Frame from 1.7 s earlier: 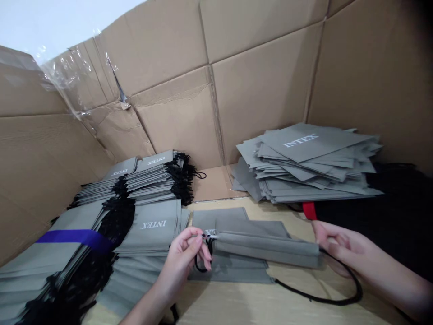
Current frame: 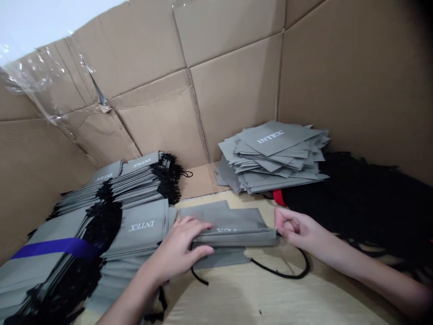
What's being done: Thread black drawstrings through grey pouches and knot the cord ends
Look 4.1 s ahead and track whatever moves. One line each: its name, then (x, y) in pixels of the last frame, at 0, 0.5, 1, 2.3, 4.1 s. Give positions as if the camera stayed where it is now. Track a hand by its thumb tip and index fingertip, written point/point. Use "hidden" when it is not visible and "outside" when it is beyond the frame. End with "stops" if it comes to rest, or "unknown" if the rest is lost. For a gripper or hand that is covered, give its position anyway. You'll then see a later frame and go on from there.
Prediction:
grey INTEX pouch: (233, 229) (228, 235) (231, 240) (218, 242) (214, 245)
black drawstring: (298, 275) (289, 255) (296, 257) (287, 254) (310, 287)
long metal threading needle: (276, 231) (271, 223) (279, 221) (283, 214) (288, 212)
left hand: (209, 243)/(212, 230) (206, 242)/(198, 255) (207, 245)/(199, 266) (190, 253)/(177, 264) (185, 257)/(176, 266)
right hand: (270, 231)/(284, 232) (281, 219)/(279, 230) (289, 216)/(294, 227) (311, 198)/(321, 209) (251, 234)/(262, 246)

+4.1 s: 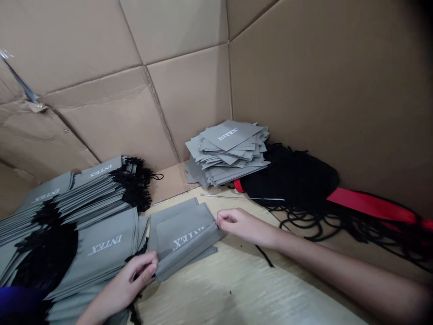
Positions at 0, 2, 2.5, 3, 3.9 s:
grey INTEX pouch: (186, 242) (182, 241) (182, 241) (181, 241) (214, 229)
black drawstring: (262, 254) (234, 222) (229, 227) (229, 218) (221, 202)
right hand: (218, 223)/(227, 231) (247, 210)/(255, 218) (242, 241)/(232, 228) (243, 208)/(246, 210) (237, 188)/(235, 192)

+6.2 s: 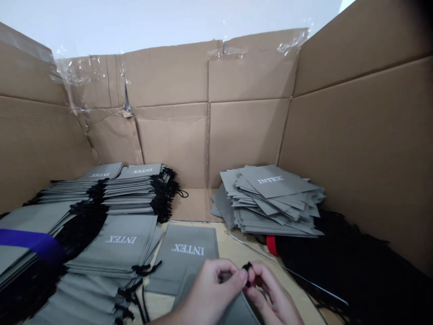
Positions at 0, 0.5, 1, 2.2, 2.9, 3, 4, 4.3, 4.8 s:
grey INTEX pouch: (233, 311) (232, 316) outside outside outside outside (216, 296) (211, 292) (213, 294)
black drawstring: (247, 269) (248, 286) (242, 299) (240, 274) (240, 279) (243, 283) (245, 287) (243, 291) (246, 297)
left hand: (252, 270)/(249, 286) (249, 301)/(240, 280) (250, 310)/(242, 287) (249, 279)/(232, 274) (246, 278)/(240, 278) (246, 284)/(241, 282) (238, 290)/(245, 290) (239, 293)/(242, 289) (239, 297)/(247, 300)
right hand: (247, 278)/(248, 286) (259, 292)/(248, 294) (253, 315)/(248, 322) (245, 276)/(247, 280) (251, 275)/(247, 266) (250, 278)/(246, 279) (254, 282)/(247, 281) (249, 288)/(246, 289) (252, 296)/(250, 300)

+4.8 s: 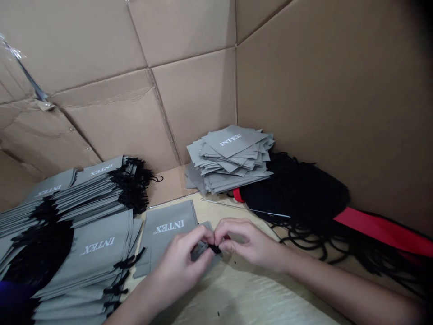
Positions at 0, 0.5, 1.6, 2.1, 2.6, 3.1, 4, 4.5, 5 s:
grey INTEX pouch: (186, 257) (184, 245) (191, 261) (200, 265) (201, 271) (198, 271) (185, 254) (183, 253) (194, 270)
black drawstring: (214, 247) (222, 246) (215, 239) (215, 236) (216, 240) (216, 238) (219, 242) (223, 240) (212, 232)
left hand: (209, 249)/(215, 249) (210, 254)/(220, 263) (216, 242)/(210, 245) (211, 240)/(212, 241) (216, 244)/(214, 243) (212, 245)/(213, 244) (213, 245)/(216, 253) (202, 254)/(223, 240) (206, 235)/(206, 248)
right hand: (218, 244)/(217, 248) (218, 241)/(221, 242) (217, 234)/(214, 237) (217, 231)/(212, 229) (215, 230)/(222, 240) (215, 228)/(220, 239) (218, 231)/(235, 245) (224, 233)/(242, 245) (217, 240)/(219, 238)

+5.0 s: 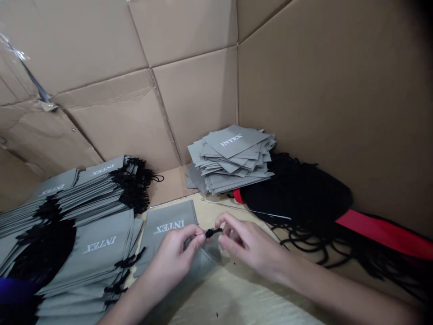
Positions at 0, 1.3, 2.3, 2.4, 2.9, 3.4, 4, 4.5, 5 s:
grey INTEX pouch: (193, 271) (194, 282) (187, 265) (186, 265) (184, 267) (189, 254) (190, 271) (179, 262) (197, 280)
black drawstring: (211, 233) (214, 237) (220, 242) (221, 241) (222, 255) (221, 256) (211, 246) (217, 249) (210, 232)
left hand: (204, 236)/(205, 248) (216, 240)/(201, 254) (210, 252)/(209, 265) (210, 254)/(205, 270) (217, 257)/(213, 279) (200, 261)/(208, 276) (208, 249)/(201, 265) (207, 258)/(200, 271) (206, 239)/(201, 261)
right hand: (216, 241)/(218, 239) (222, 216)/(213, 234) (223, 233)/(241, 248) (224, 232)/(243, 248) (215, 270)/(215, 262) (218, 256)/(231, 264) (213, 243)/(225, 258) (218, 238)/(239, 250) (224, 221)/(237, 238)

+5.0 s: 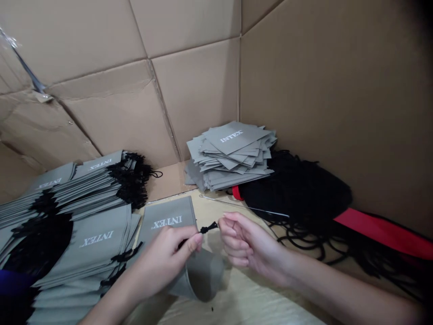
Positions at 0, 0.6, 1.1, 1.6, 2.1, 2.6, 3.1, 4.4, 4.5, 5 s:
grey INTEX pouch: (193, 275) (182, 257) (95, 291) (148, 261) (165, 265) (164, 280) (166, 280) (195, 280) (196, 280) (199, 283)
black drawstring: (208, 227) (183, 227) (81, 223) (120, 205) (113, 238) (101, 296) stops
black drawstring: hidden hidden hidden (210, 222) (215, 221) (209, 225) (214, 223) (208, 227) (206, 228) (208, 233)
left hand: (203, 235)/(198, 257) (190, 226)/(198, 236) (116, 191)/(125, 204) (131, 182)/(128, 187) (160, 206)/(156, 205) (201, 230)/(194, 246) (203, 232)/(202, 243) (207, 231)/(208, 250) (207, 231)/(209, 250) (207, 232)/(212, 247)
right hand: (222, 217)/(235, 235) (214, 223)/(207, 224) (200, 284)/(188, 289) (212, 221)/(217, 241) (214, 220)/(215, 232) (214, 222)/(217, 229) (225, 207)/(239, 228) (211, 233)/(210, 235) (208, 246)/(207, 238) (207, 245)/(213, 243)

